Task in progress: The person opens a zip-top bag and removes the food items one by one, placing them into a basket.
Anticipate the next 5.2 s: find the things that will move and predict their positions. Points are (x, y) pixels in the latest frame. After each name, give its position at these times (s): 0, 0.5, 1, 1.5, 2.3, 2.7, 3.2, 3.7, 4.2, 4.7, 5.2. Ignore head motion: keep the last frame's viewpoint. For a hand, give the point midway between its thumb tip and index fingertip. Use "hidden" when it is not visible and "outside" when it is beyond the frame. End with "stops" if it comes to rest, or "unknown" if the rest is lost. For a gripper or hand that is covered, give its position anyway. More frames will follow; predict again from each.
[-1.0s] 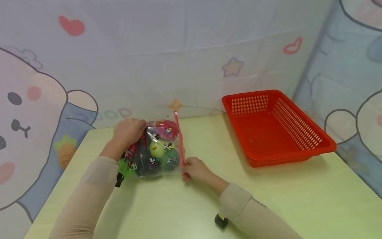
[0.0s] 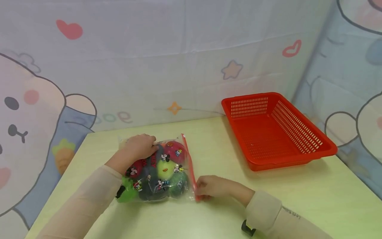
left hand: (157, 144) (181, 130) (182, 135) (182, 133) (179, 130) stops
right hand: (195, 183) (192, 148) (184, 138) (183, 135) (183, 141) (185, 146) (186, 152) (189, 159) (190, 172) (194, 190) (196, 190)

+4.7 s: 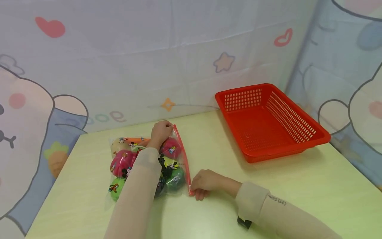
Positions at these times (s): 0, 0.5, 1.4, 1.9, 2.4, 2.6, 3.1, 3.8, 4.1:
red toy bell pepper: (171, 148) (171, 148) hidden hidden hidden hidden hidden (191, 149) hidden
left hand: (173, 126) (174, 127) (183, 151) (181, 148) (179, 145) stops
right hand: (191, 186) (193, 186) (191, 185) (194, 164) (179, 143) (177, 141) (177, 142) (190, 146) unknown

